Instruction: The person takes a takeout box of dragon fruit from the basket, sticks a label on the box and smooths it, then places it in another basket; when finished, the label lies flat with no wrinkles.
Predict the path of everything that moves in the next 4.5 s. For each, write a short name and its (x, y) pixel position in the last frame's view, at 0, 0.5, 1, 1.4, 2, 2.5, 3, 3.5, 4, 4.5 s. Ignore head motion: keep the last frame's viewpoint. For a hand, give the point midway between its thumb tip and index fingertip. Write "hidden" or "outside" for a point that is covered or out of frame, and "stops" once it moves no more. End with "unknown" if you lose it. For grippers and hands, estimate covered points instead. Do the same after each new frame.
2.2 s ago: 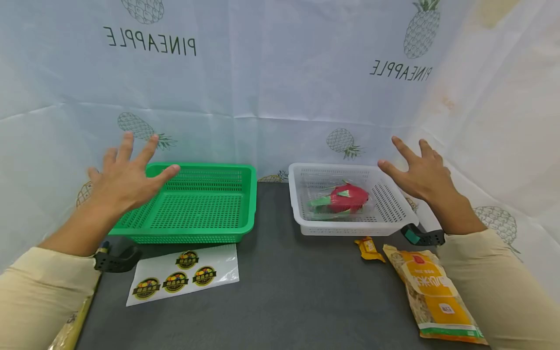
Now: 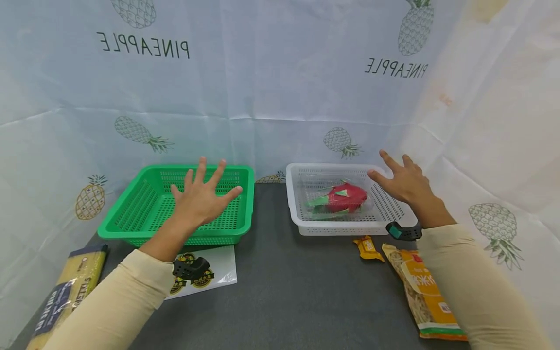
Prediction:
left hand: (229, 173) (245, 180) unknown

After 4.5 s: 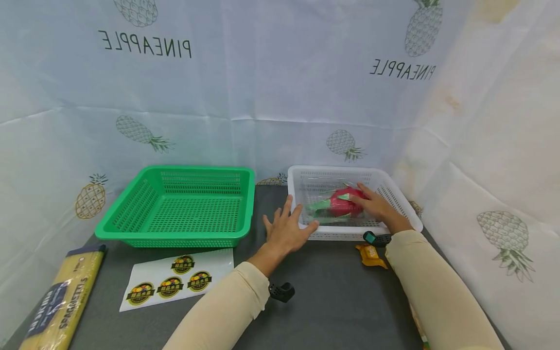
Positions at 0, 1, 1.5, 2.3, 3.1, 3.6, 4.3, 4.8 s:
clear plastic takeout box of dragon fruit: (338, 202) (335, 201) (333, 202) (334, 198) (338, 197) (345, 195) (353, 192) (352, 191)
right hand: (356, 191) (355, 190) (356, 189) (362, 185) (372, 185) (381, 185) (390, 181) (389, 180)

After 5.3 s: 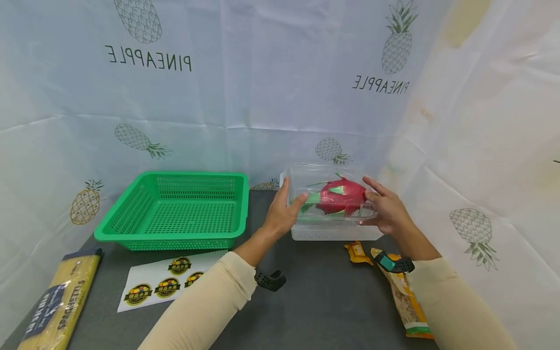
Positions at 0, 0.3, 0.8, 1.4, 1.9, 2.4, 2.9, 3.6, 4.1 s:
clear plastic takeout box of dragon fruit: (330, 193) (326, 197) (318, 208) (306, 224) (302, 236) (298, 255) (292, 271) (285, 284) (281, 291)
left hand: (296, 185) (292, 186) (279, 196) (268, 215) (262, 230) (257, 249) (251, 266) (245, 280) (241, 287)
right hand: (367, 184) (364, 187) (355, 196) (348, 213) (345, 227) (341, 248) (334, 262) (328, 276) (323, 283)

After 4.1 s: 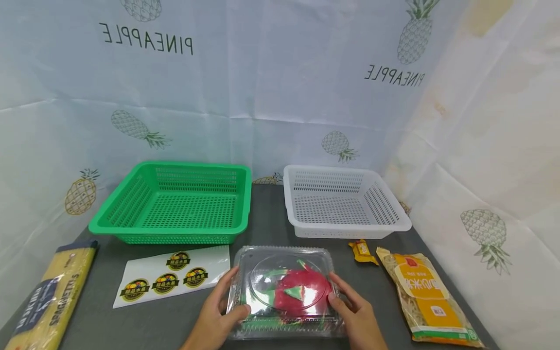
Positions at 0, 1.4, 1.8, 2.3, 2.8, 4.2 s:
right hand: (329, 284) (339, 252) (331, 250) (321, 246) (312, 248) (309, 256)

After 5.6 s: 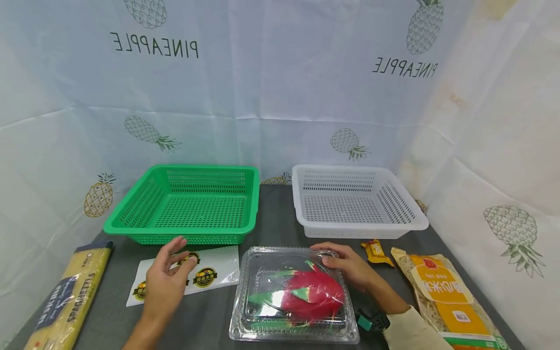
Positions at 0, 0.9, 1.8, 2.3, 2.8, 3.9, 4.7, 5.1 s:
left hand: (184, 247) (172, 247) (175, 258) (181, 260) (186, 263) (186, 261) (187, 255) (192, 253)

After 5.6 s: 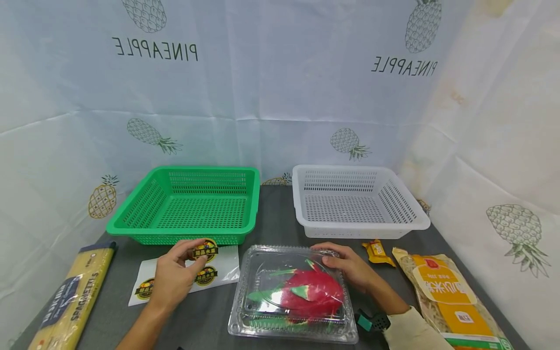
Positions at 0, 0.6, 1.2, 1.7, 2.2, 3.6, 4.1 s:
round black and gold label: (205, 250) (212, 249) (231, 249) (248, 251) (267, 258) (295, 275) (294, 275)
left hand: (204, 250) (211, 248) (231, 250) (250, 251) (269, 259) (297, 274) (295, 274)

